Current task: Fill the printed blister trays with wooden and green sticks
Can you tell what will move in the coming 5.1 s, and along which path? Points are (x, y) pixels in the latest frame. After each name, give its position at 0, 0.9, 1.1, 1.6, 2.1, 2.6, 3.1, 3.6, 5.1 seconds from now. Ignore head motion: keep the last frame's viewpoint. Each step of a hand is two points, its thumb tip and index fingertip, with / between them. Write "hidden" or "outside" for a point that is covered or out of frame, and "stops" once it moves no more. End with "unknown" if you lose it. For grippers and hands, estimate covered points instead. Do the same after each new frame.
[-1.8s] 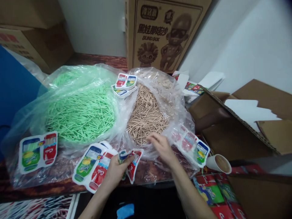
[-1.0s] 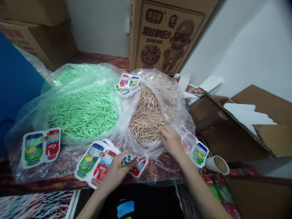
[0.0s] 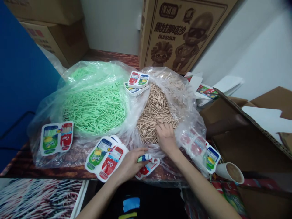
printed cola and lemon soda pouch: (147, 164) (146, 165) (146, 165) (145, 165) (144, 165) (136, 150) (143, 140) (120, 157) (114, 160)
bunch of wooden sticks: hidden hidden (154, 129) (161, 129) (158, 125) (162, 128) (165, 127) (149, 146) (142, 160)
left hand: (148, 162)/(151, 160) (147, 163)/(152, 161) (147, 163)/(151, 159) (147, 162)/(150, 152) (146, 163)/(147, 152) (140, 145)/(141, 139) (147, 134)/(147, 128) (124, 147)/(124, 144) (119, 151)/(118, 145)
right hand: (155, 130)/(155, 132) (148, 133)/(147, 133) (153, 130)/(153, 133) (158, 129)/(158, 128) (158, 125)/(159, 125) (160, 128)/(158, 124) (163, 129)/(159, 119) (144, 150)/(142, 148) (139, 159)/(134, 161)

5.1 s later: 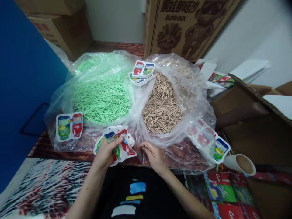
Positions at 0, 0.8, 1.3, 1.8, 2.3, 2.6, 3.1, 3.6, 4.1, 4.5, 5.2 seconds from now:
printed cola and lemon soda pouch: (120, 146) (125, 145) (132, 145) (136, 144) (136, 144) (136, 144) (139, 145) (139, 147) (131, 141) (126, 141) (82, 140)
bunch of wooden sticks: (146, 148) (147, 138) (150, 135) (159, 122) (157, 119) (156, 116) (155, 121) (148, 127) (143, 134) hidden hidden
left hand: (124, 138)/(123, 133) (130, 141)/(129, 140) (136, 144)/(134, 144) (138, 142)/(137, 142) (139, 143)/(135, 147) (140, 143)/(137, 147) (142, 144)/(139, 146) (141, 143)/(142, 141) (139, 140)/(138, 141) (135, 139)/(134, 141) (88, 134)/(87, 133)
right hand: (143, 147)/(139, 149) (143, 137)/(139, 139) (146, 133)/(141, 135) (162, 113)/(161, 114) (159, 123)/(152, 122) (155, 118)/(151, 119) (151, 118)/(151, 120) (144, 128)/(142, 132) (145, 137)/(140, 137) (141, 139)/(137, 138) (127, 130)/(121, 128)

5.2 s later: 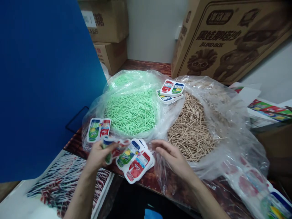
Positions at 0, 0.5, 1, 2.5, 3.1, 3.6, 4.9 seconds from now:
printed cola and lemon soda pouch: (113, 149) (99, 129) (97, 131) (105, 133) (102, 135) stops
bunch of green sticks: hidden hidden hidden (149, 110) (153, 109) (152, 137) (159, 157)
left hand: (118, 144)/(115, 141) (99, 125)/(90, 119) (124, 138)/(125, 133) (106, 130)/(97, 124) (133, 122)/(132, 115) (153, 120)/(156, 114) (126, 144)/(125, 148)
right hand: (156, 149)/(150, 145) (150, 137)/(146, 138) (146, 126)/(142, 122) (147, 109)/(149, 111) (150, 109)/(151, 109) (141, 132)/(143, 134) (155, 156)/(151, 158)

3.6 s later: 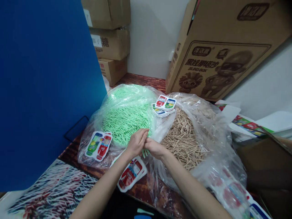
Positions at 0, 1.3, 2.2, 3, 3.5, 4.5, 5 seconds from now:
printed cola and lemon soda pouch: (129, 172) (128, 166) (130, 164) (131, 168) (129, 169) (143, 170) (144, 162)
bunch of green sticks: (146, 148) (152, 168) (151, 162) (153, 144) (135, 133) (147, 142) (144, 147)
left hand: (147, 133)/(150, 128) (122, 155)/(120, 158) (122, 153)/(123, 154) (125, 157)/(127, 159) (124, 158)/(125, 160) (138, 156)/(138, 156) (137, 151)/(137, 149)
right hand: (136, 144)/(138, 145) (148, 167)/(144, 169) (148, 161)/(143, 162) (150, 144)/(148, 146) (136, 135)/(133, 136) (146, 138)/(146, 139) (146, 149)/(142, 147)

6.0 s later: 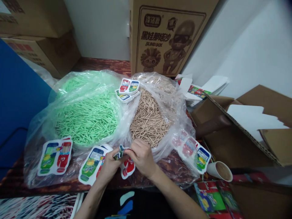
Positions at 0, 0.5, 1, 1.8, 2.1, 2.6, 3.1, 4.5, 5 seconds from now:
printed cola and lemon soda pouch: (125, 161) (122, 154) (121, 155) (114, 155) (111, 156) (113, 153) (112, 157) (108, 157) (110, 153)
bunch of wooden sticks: hidden hidden hidden (155, 114) (153, 111) (150, 122) (135, 154) (134, 167) (142, 155)
left hand: (128, 157)/(125, 159) (124, 152)/(125, 149) (123, 151)/(123, 150) (117, 151)/(115, 155) (115, 151)/(113, 156) (117, 151)/(114, 153) (116, 153)/(113, 155) (112, 154)/(111, 154) (115, 151)/(114, 151)
right hand: (125, 149)/(131, 156) (149, 134)/(146, 135) (157, 125)/(154, 125) (153, 115)/(154, 117) (150, 111)/(152, 112) (148, 122)/(147, 119) (133, 158)/(130, 152) (129, 165)/(126, 168) (137, 154)/(132, 156)

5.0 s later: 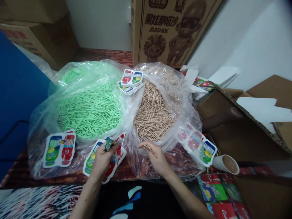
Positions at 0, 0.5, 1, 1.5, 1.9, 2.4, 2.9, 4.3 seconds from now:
printed cola and lemon soda pouch: (115, 147) (118, 150) (126, 151) (133, 155) (134, 154) (135, 154) (133, 152) (53, 159)
bunch of wooden sticks: (148, 148) (149, 144) (151, 143) (150, 139) (148, 126) (141, 131) (139, 135) hidden
left hand: (120, 144)/(118, 144) (122, 147)/(120, 147) (127, 147)/(126, 149) (134, 151)/(133, 153) (136, 151)/(132, 154) (136, 150)/(133, 153) (135, 149)/(133, 150) (49, 150)/(53, 149)
right hand: (143, 147)/(137, 149) (144, 144)/(140, 146) (146, 142)/(142, 144) (146, 137)/(142, 140) (147, 124)/(145, 124) (140, 126)/(139, 128) (136, 140)/(134, 136) (124, 144)/(123, 144)

